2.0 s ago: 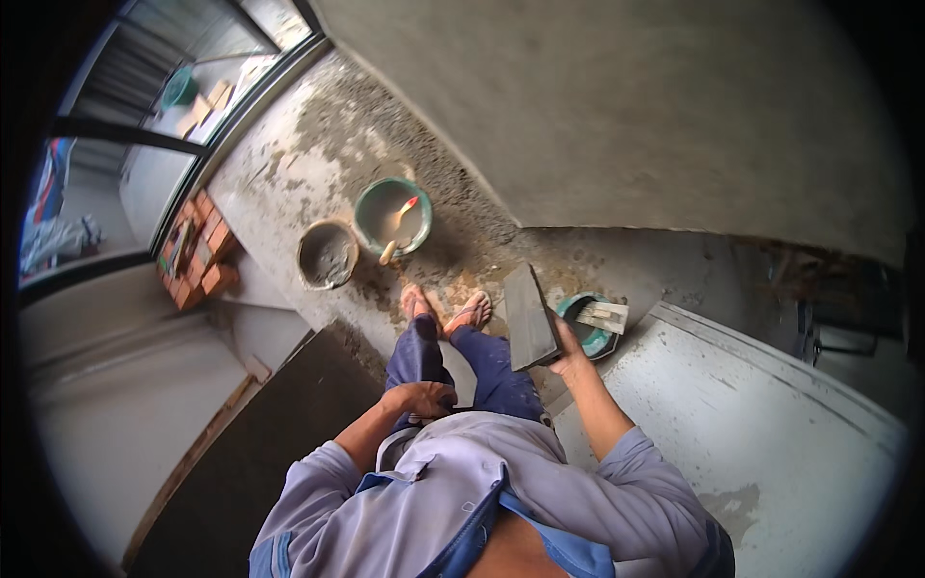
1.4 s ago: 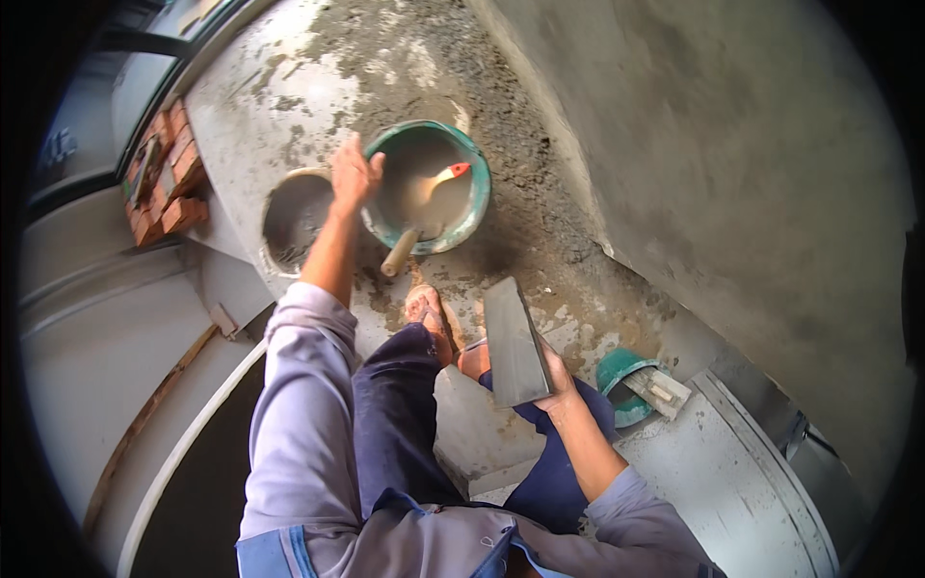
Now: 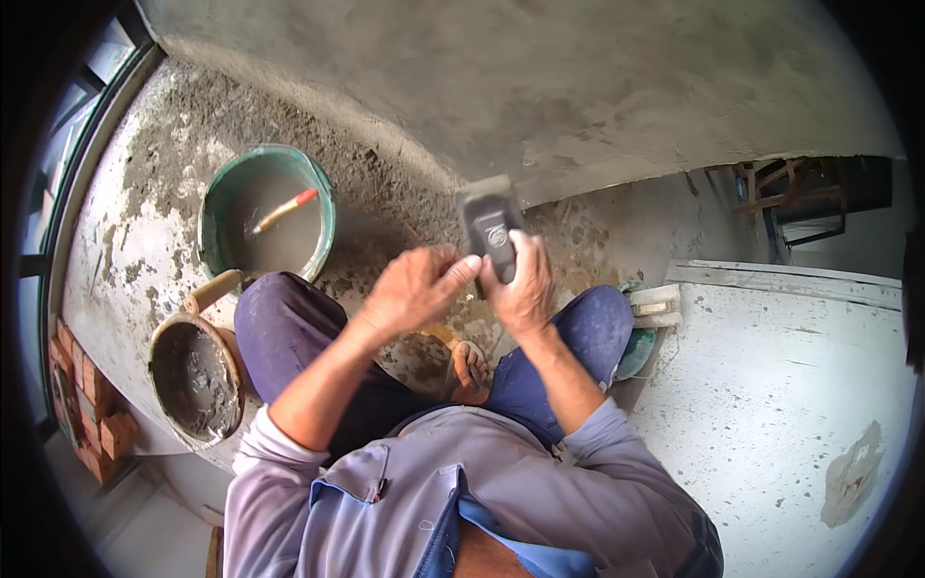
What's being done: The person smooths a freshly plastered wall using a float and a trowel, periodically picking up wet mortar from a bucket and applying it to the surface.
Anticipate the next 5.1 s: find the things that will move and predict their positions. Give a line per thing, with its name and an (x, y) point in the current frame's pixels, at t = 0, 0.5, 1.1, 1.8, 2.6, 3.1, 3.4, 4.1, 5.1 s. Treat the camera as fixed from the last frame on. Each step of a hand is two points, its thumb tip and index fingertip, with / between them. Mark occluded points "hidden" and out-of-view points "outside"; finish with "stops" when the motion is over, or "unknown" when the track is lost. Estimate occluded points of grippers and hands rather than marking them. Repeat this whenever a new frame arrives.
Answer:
dark rectangular plastering float: (491, 231) (495, 206) (544, 230) (553, 204) (277, 223) (215, 381) (231, 383) (140, 362) (577, 200)
left hand: (477, 264)/(451, 280) (491, 242)/(471, 245) (472, 354)/(467, 329) (471, 353)/(462, 337) (468, 313)/(451, 306) (467, 240)/(466, 227) (457, 261)/(457, 249) (386, 278)/(385, 269) (399, 279)/(389, 279)
right hand: (487, 262)/(512, 230) (484, 239)/(505, 209) (531, 241)/(520, 212) (542, 220)/(529, 190) (270, 179)/(237, 194) (200, 376)/(200, 373) (220, 371)/(218, 378) (160, 317)/(157, 334) (569, 225)/(555, 199)

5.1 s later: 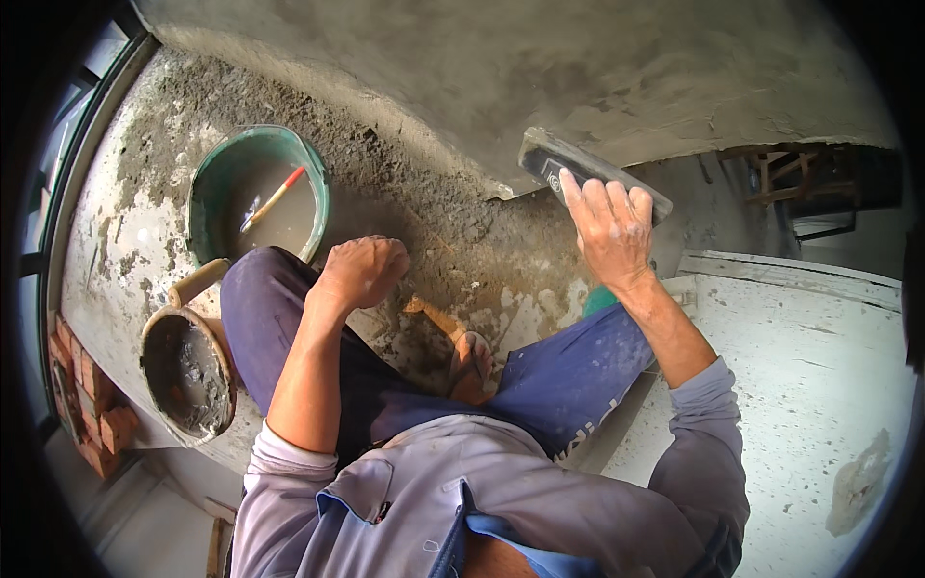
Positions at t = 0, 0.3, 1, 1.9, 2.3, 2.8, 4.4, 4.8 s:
dark rectangular plastering float: (593, 175) (576, 193) (584, 201) (567, 179) (488, 132) (576, 48) (482, 121) (466, 171)
left hand: (399, 263)/(389, 264) (404, 266)/(399, 266) (406, 277)/(401, 270) (408, 279)/(401, 282) (478, 174)/(477, 176) (578, 84)/(552, 42) (497, 135)/(461, 128) (457, 161)/(442, 169)
right hand: (584, 203)/(569, 174) (573, 218)/(562, 186) (576, 209)/(561, 182) (551, 199)/(536, 171) (490, 185)/(502, 140) (579, 194)/(589, 164) (512, 289)/(509, 265) (493, 319)/(490, 306)

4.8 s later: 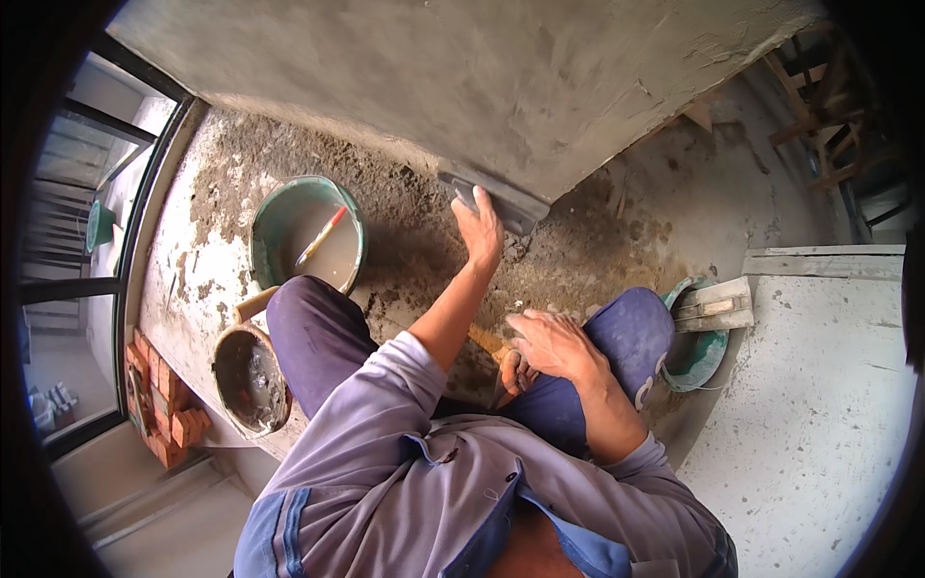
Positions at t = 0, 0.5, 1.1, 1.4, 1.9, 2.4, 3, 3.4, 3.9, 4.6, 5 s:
dark rectangular plastering float: (491, 198) (495, 142) (511, 176) (454, 152) (508, 146) (434, 191) (686, 54) (528, 201) (529, 186) (642, 99) hidden
left hand: (479, 190)/(471, 198) (464, 132)/(455, 123) (489, 150)/(500, 152) (431, 128)/(458, 125) (478, 126)/(495, 121) (411, 166)/(429, 159) (652, 121)/(670, 24) (533, 214)/(544, 166) (536, 199)/(557, 156) (623, 150)/(691, 86) unknown
right hand: (518, 338)/(517, 325) (519, 345)/(518, 335) (517, 344)/(517, 340) (502, 340)/(503, 338) (494, 334)/(494, 328) (492, 329)/(494, 323) (479, 360)/(483, 350) (482, 353)/(482, 342) (474, 363)/(471, 351) (470, 383)/(475, 373) (477, 366)/(483, 362)

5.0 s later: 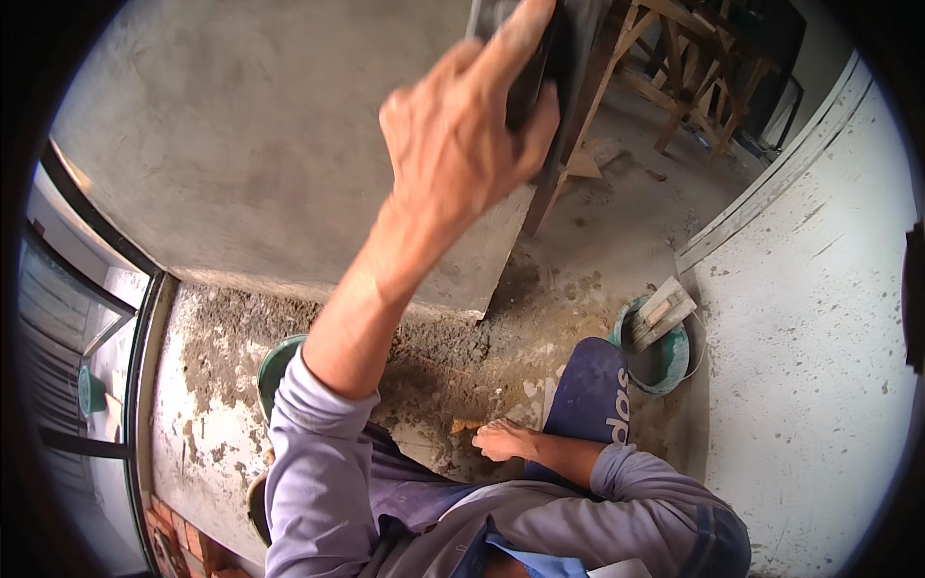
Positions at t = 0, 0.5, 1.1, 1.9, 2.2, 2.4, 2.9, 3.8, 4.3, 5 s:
dark rectangular plastering float: (542, 65) (473, 265) (454, 295) (437, 379) (489, 407) (467, 348) (473, 400) (389, 335) (322, 218) (336, 361)
pointed trowel with wooden handle: (281, 454) (281, 454) (281, 454) (281, 454) (281, 454) (291, 469) (329, 388) (585, 331) (663, 184) (643, 89)
left hand: (534, 113)/(541, 25) (471, 278)/(464, 230) (452, 286)/(446, 242) (443, 382)/(420, 350) (483, 381)/(472, 363) (486, 375)/(474, 354) (475, 399)/(462, 366) (391, 345)/(358, 300) (318, 227)/(255, 153) (321, 356)/(285, 318)
right hand: (483, 453)/(487, 448) (482, 442)/(482, 435) (485, 443)/(486, 436) (469, 464)/(456, 463) (301, 408)/(296, 400) (286, 458)/(268, 446) (341, 367)/(345, 345) (586, 401)/(573, 374) (550, 237)/(525, 178) (492, 97)/(492, 59)

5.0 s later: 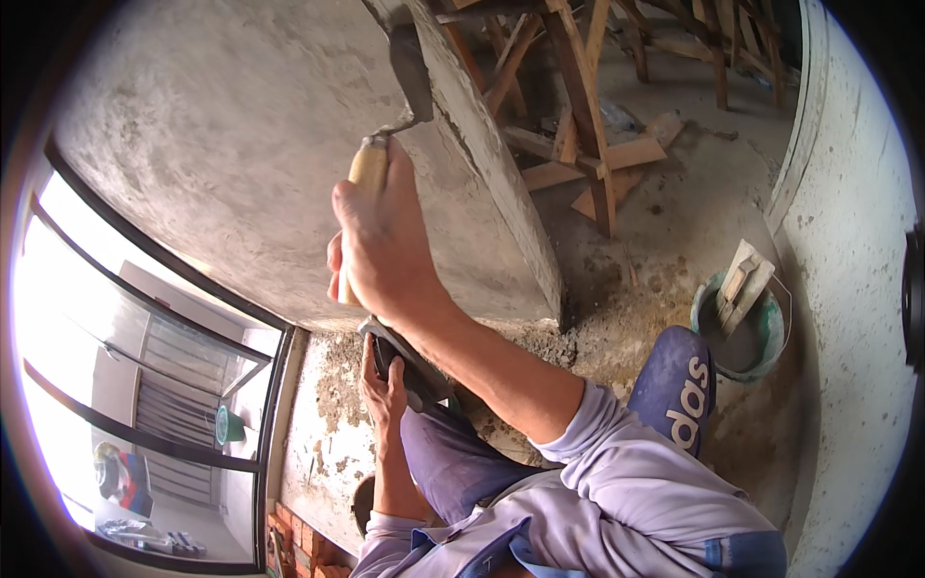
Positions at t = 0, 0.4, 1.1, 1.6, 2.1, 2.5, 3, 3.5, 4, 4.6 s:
dark rectangular plastering float: (412, 367) (399, 397) (445, 381) (443, 377) (486, 401) (465, 368) (502, 374) (492, 369) (484, 367) (485, 366)
pointed trowel with wooden handle: (393, 127) (399, 159) (479, 197) (531, 265) (478, 375) (559, 353) (563, 328) (575, 147) (589, 147) (549, 28)
left hand: (397, 362)/(370, 337) (413, 370)/(395, 358) (435, 376)/(412, 357) (432, 381)/(435, 364) (479, 382)/(481, 366) (468, 364)/(473, 349) (480, 372)/(489, 357) (471, 367)/(480, 351) stops
right hand: (338, 187)/(370, 144) (354, 224)/(382, 173) (436, 232)/(448, 203) (513, 333)/(529, 290) (526, 376)/(505, 401) (580, 401)/(578, 386) (593, 367)/(596, 340) (618, 227)/(620, 203) (634, 196)/(638, 166) (613, 80)/(614, 66)

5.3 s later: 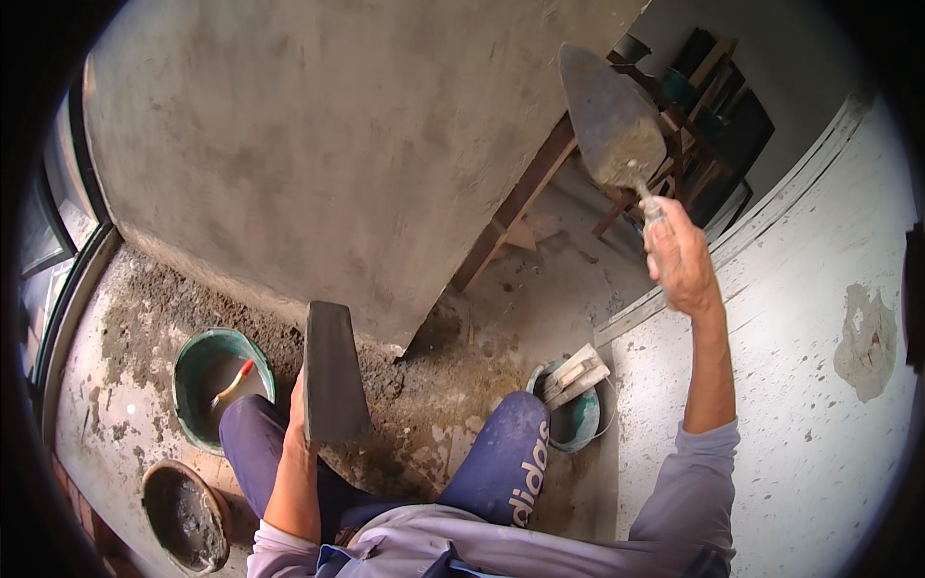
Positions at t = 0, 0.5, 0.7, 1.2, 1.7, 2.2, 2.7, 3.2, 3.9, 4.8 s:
pointed trowel with wooden handle: (627, 156) (531, 250) (620, 154) (595, 150) (603, 149) (643, 146) (637, 107) (610, 142) (625, 79) (701, 75)
right hand: (649, 227)/(637, 216) (567, 304)/(571, 277) (631, 230)/(641, 195) (615, 233)/(623, 198) (628, 226)/(624, 208) (661, 217)/(660, 194) (679, 180)/(682, 156) (669, 200)/(665, 180) (672, 142)/(667, 139) (731, 101)/(686, 75)

